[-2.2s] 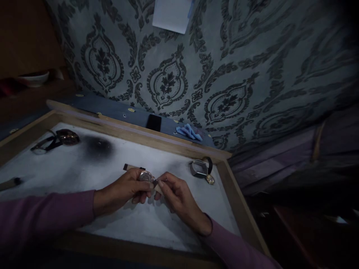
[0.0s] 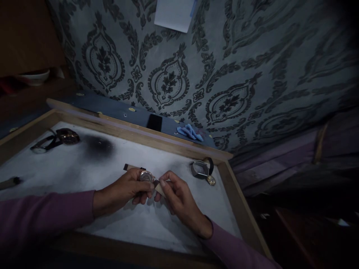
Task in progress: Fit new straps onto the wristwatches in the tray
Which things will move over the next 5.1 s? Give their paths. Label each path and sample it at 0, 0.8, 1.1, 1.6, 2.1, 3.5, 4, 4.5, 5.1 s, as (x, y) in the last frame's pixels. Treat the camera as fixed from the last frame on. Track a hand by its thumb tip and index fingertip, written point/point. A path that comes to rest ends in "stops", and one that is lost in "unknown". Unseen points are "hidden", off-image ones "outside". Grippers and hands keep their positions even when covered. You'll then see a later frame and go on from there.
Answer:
right hand: (159, 180)/(159, 187) (158, 181)/(158, 191) (158, 182)/(157, 193) (157, 183)/(157, 195) (156, 184)/(157, 196) (155, 186)/(156, 196) (155, 185)/(156, 195) (157, 184)/(155, 194) (157, 184)/(152, 189)

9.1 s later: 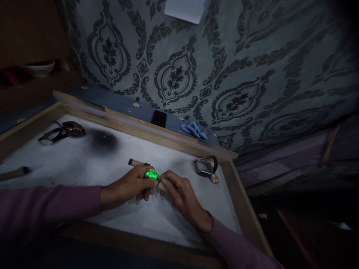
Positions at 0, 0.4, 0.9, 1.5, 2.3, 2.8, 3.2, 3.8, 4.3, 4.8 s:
small thin metal tool: (160, 177) (161, 177) (160, 176) (160, 176) (162, 177) (172, 176) (175, 180) (173, 179) stops
right hand: (162, 178)/(161, 190) (162, 179)/(159, 187) (162, 178)/(159, 186) (162, 179)/(159, 187) (164, 178)/(159, 186) (165, 175)/(165, 181) (163, 178)/(162, 186) stops

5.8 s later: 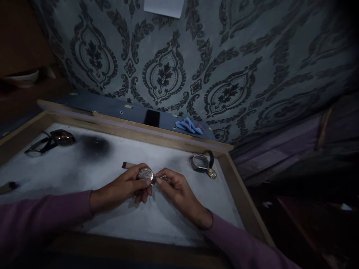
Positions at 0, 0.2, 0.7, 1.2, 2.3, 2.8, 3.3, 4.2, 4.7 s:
right hand: (155, 178)/(153, 184) (154, 178)/(153, 186) (156, 177)/(154, 185) (156, 176)/(153, 184) (155, 177)/(153, 183) (154, 178)/(152, 183) (154, 178)/(152, 184) (159, 174)/(159, 179) (159, 172)/(160, 178)

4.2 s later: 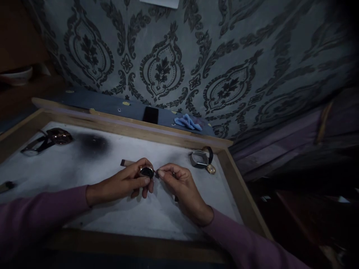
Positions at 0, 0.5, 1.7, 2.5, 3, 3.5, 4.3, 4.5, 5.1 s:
left hand: (155, 177)/(153, 176) (154, 179)/(151, 178) (155, 178)/(152, 174) (155, 179)/(154, 175) (154, 179)/(154, 175) (154, 178)/(153, 175) (154, 178)/(154, 175) (154, 178)/(153, 176) (154, 167)/(153, 173)
right hand: (158, 171)/(157, 177) (158, 169)/(158, 175) (157, 170)/(156, 177) (157, 173)/(156, 178) (157, 173)/(156, 178) (157, 174)/(155, 179) (157, 173)/(155, 177) (156, 174)/(154, 180) (153, 175)/(153, 184)

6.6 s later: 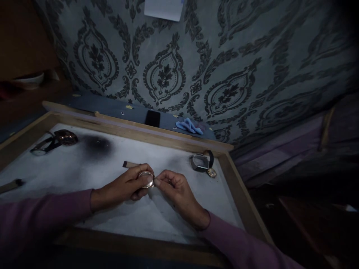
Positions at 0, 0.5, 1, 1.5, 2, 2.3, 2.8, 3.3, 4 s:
beige watch strap: (156, 182) (156, 182) (156, 184) (154, 185) (161, 188) (160, 189) (156, 186) stops
small thin metal tool: hidden (163, 180) (162, 181) (161, 181) (161, 174) (160, 174) (154, 180) stops
left hand: (156, 175)/(152, 182) (156, 178)/(149, 186) (157, 182)/(149, 186) (155, 185)/(147, 184) (155, 183)/(148, 184) (155, 183)/(147, 184) (151, 185)/(147, 184) (153, 181)/(145, 184) (155, 181)/(145, 184)
right hand: (152, 179)/(155, 187) (153, 179)/(160, 185) (152, 181)/(160, 187) (150, 181)/(158, 188) (159, 176)/(154, 167) (160, 175)/(161, 182) (158, 181)/(156, 190) (157, 182)/(155, 192) (156, 181)/(154, 188)

